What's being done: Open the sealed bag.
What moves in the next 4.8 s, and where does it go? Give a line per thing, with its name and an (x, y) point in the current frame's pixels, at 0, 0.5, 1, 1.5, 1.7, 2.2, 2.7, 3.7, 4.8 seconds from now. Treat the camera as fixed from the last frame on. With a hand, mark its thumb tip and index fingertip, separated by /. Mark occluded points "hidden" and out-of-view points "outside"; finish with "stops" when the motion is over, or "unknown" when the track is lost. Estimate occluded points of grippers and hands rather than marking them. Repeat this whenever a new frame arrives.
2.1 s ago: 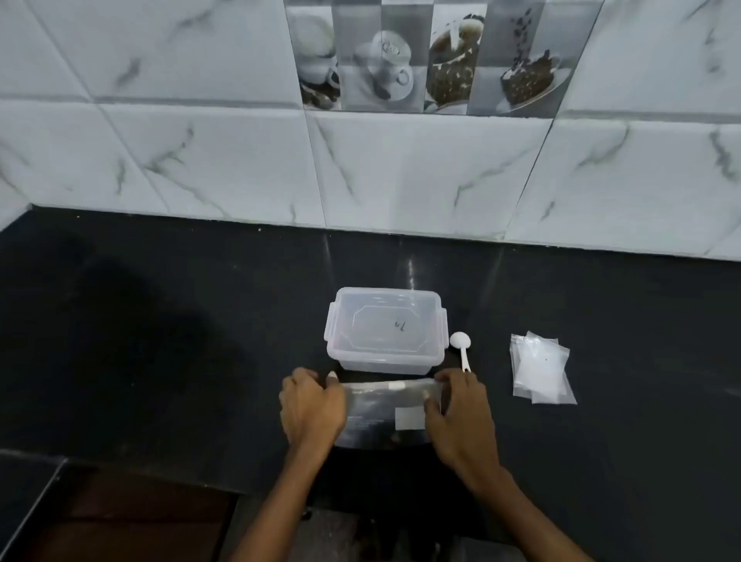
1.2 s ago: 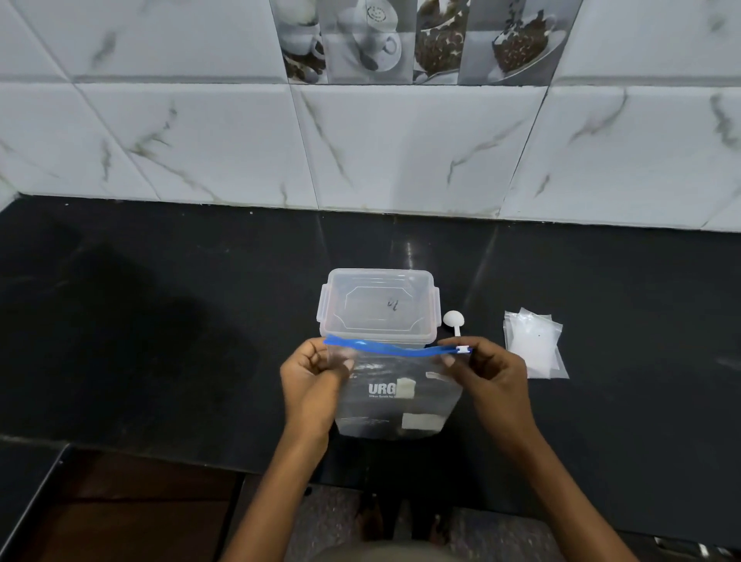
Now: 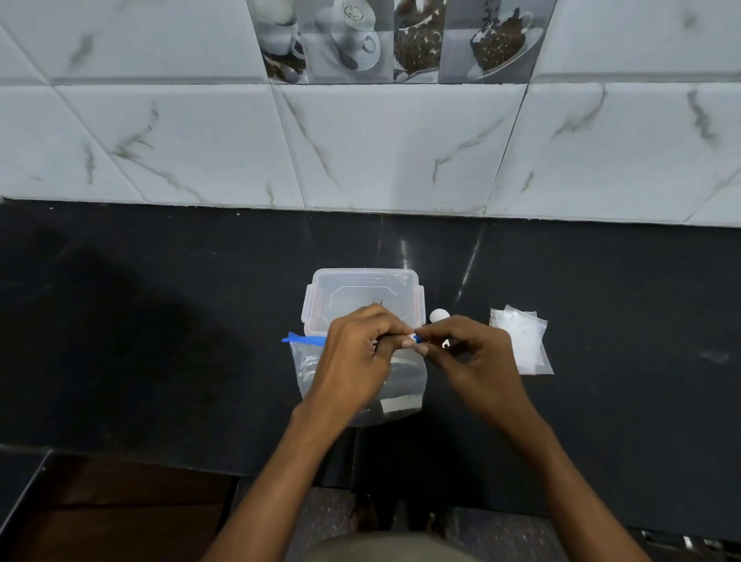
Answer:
large clear bag with blue zipper and black granules: (376, 385) (375, 384) (398, 369) (397, 370) (397, 374) (411, 382) (405, 398) (416, 393) (403, 398)
left hand: (400, 333)/(409, 333) (393, 339)/(403, 340) (328, 327)/(335, 327) (354, 320)/(365, 315) (361, 326)/(372, 321) (388, 373)/(396, 365) (368, 391)/(366, 371) (408, 380)/(404, 369) (412, 363)/(399, 363)
right hand: (418, 346)/(417, 333) (404, 350)/(406, 345) (467, 344)/(470, 337) (414, 345)/(414, 336) (410, 352)/(407, 343) (416, 350)/(407, 359) (427, 384)/(402, 380) (419, 382)/(415, 372) (422, 374)/(418, 375)

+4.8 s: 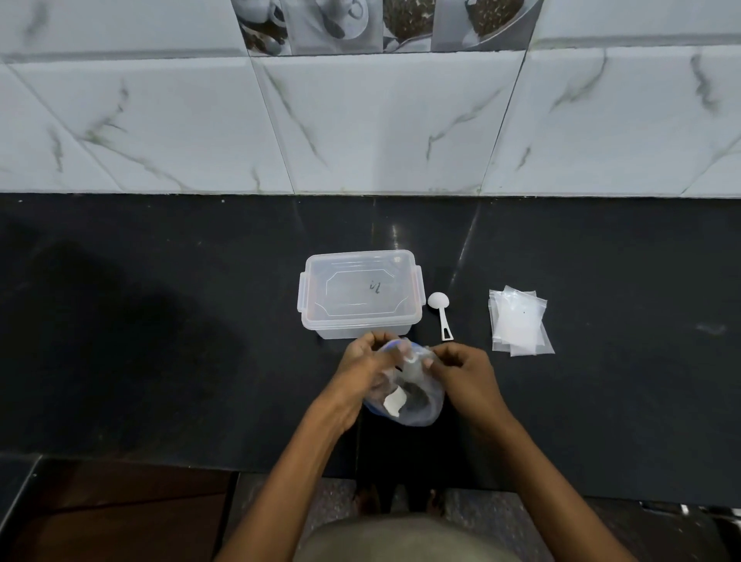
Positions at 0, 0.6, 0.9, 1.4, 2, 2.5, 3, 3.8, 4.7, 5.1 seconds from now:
large clear bag with blue zipper and black granules: (406, 386) (403, 385) (403, 382) (406, 388) (405, 388) (395, 389) (412, 403) (422, 398) (412, 393) (428, 396)
left hand: (415, 350)/(400, 350) (363, 380)/(377, 371) (369, 394)/(388, 371) (366, 382)/(380, 364) (372, 378)/(377, 372) (373, 374)/(365, 365) (384, 384)/(387, 389) (397, 387)/(406, 374) (368, 377)/(365, 360) (381, 391)/(406, 382)
right hand: (424, 360)/(420, 362) (424, 373)/(430, 369) (414, 401)/(431, 364) (430, 365)/(429, 367) (403, 404)/(390, 387) (420, 393)/(400, 373) (441, 382)/(432, 378) (442, 379)/(447, 369) (441, 395)/(448, 362) (445, 391)/(461, 360)

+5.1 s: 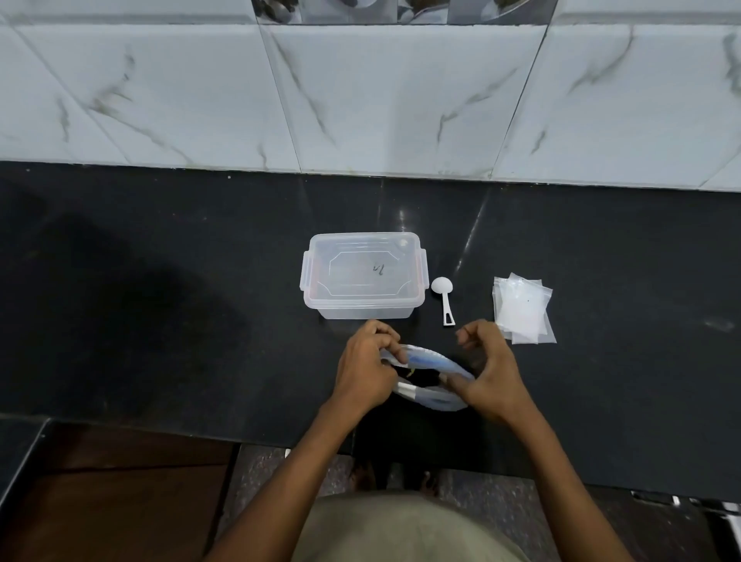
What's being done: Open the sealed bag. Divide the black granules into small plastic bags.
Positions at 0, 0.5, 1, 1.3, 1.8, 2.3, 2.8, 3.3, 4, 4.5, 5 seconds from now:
large clear bag with blue zipper and black granules: (426, 378) (419, 368) (413, 365) (407, 361) (423, 363) (424, 360) (423, 360) (410, 366) stops
small clear zip bag: hidden hidden hidden hidden hidden (514, 309) (498, 321) (472, 289) (416, 345) (366, 350) (359, 351)
left hand: (380, 372)/(405, 364) (390, 373)/(415, 336) (398, 374)/(408, 339) (391, 366)/(394, 340) (400, 358)/(415, 346) (407, 359)/(419, 350) (406, 357)/(420, 350) (475, 334)/(452, 253) (424, 366)/(415, 332) (380, 365)/(365, 344) (376, 359)/(356, 343)
right hand: (443, 374)/(461, 344) (406, 381)/(413, 357) (405, 384)/(408, 347) (400, 373)/(393, 348) (479, 336)/(472, 319) (504, 331)/(510, 312) (526, 319)/(518, 312) (492, 296)/(491, 296) (430, 371)/(405, 327) (438, 320)/(451, 322) (467, 327)/(463, 329)

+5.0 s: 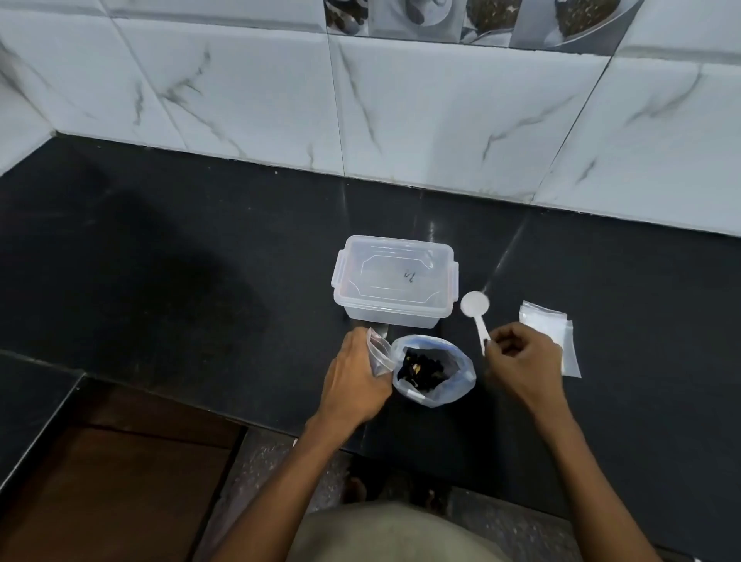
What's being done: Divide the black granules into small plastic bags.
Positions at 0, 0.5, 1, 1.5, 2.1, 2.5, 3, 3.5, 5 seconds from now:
large clear bag with blue zipper and black granules: (430, 371) (430, 371) (430, 372) (422, 374) (417, 379) (405, 381) stops
white plastic measuring spoon: (478, 317) (439, 366) (433, 370) (428, 377) (425, 380) (427, 379) (395, 356) (381, 346) (423, 384)
small clear zip bag: (381, 353) (385, 355) (391, 356) (381, 359) (378, 361) (371, 353) (379, 352) (374, 347) (386, 401)
left hand: (397, 363)/(379, 345) (398, 362)/(376, 347) (406, 363)/(395, 345) (402, 365)/(391, 348) (394, 365)/(387, 351) (393, 361)/(370, 339) (395, 354)/(382, 336) (399, 355)/(375, 332) (396, 381)/(383, 365)
right hand: (492, 345)/(489, 347) (455, 387)/(456, 394) (454, 393)/(442, 389) (449, 398)/(446, 402) (445, 392)/(438, 396) (452, 392)/(442, 389) (418, 372)/(406, 362) (410, 373)/(406, 374) (437, 399)/(435, 402)

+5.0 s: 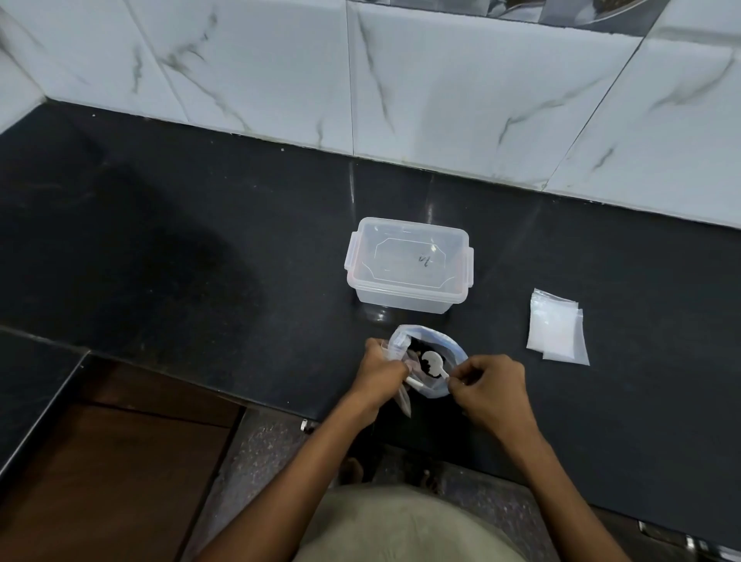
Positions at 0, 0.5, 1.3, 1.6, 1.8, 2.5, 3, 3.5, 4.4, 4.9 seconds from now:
white plastic measuring spoon: (438, 369) (442, 362) (399, 335) (409, 330) (436, 348) (443, 359) (448, 366) stops
small clear zip bag: (398, 385) (391, 374) (387, 339) (388, 337) (373, 332) (410, 353) (418, 345) (414, 346) (393, 356) (371, 343)
left hand: (409, 364)/(395, 349) (404, 359)/(393, 345) (405, 348)/(389, 322) (410, 340)/(390, 319) (390, 333)/(376, 312) (422, 339)/(418, 322) (403, 322)/(405, 324) (401, 324)/(401, 325) (394, 339)/(396, 340) (353, 323)/(361, 322)
right hand: (451, 383)/(450, 387) (461, 373)/(462, 376) (429, 367)/(428, 371) (441, 357)/(440, 358) (463, 360)/(464, 359) (429, 333)/(431, 310) (440, 330)/(441, 329) (432, 333)/(436, 334) (401, 351)/(406, 352) (388, 342)/(397, 347)

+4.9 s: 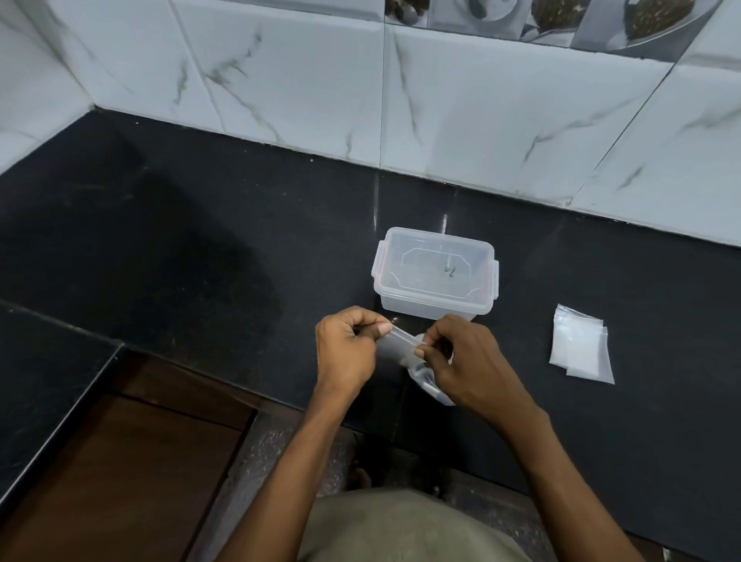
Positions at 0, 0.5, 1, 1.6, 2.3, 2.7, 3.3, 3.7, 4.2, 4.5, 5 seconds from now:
small clear zip bag: (399, 348) (364, 332) (306, 299) (307, 299) stops
small clear zip bag: hidden hidden hidden hidden hidden (577, 335) (579, 337) (540, 305) (524, 319) (489, 321) (442, 290)
left hand: (381, 327)/(391, 327) (344, 310)/(351, 310) (289, 291)/(282, 278) (304, 329)/(311, 309) (458, 326)/(476, 320) (488, 339)/(498, 323) (502, 339)/(511, 330) (546, 326)/(542, 313) (522, 305)/(524, 313) (495, 303)/(490, 305) (447, 311)/(457, 282)
right hand: (416, 348)/(425, 353) (394, 326)/(398, 333) (332, 293)/(331, 290) (309, 318)/(311, 304) (524, 335)/(514, 320) (554, 354)/(565, 348) (562, 354)/(562, 355) (562, 341)/(561, 340) (525, 332)/(534, 315) (512, 312)/(506, 301) (475, 305)/(467, 293)

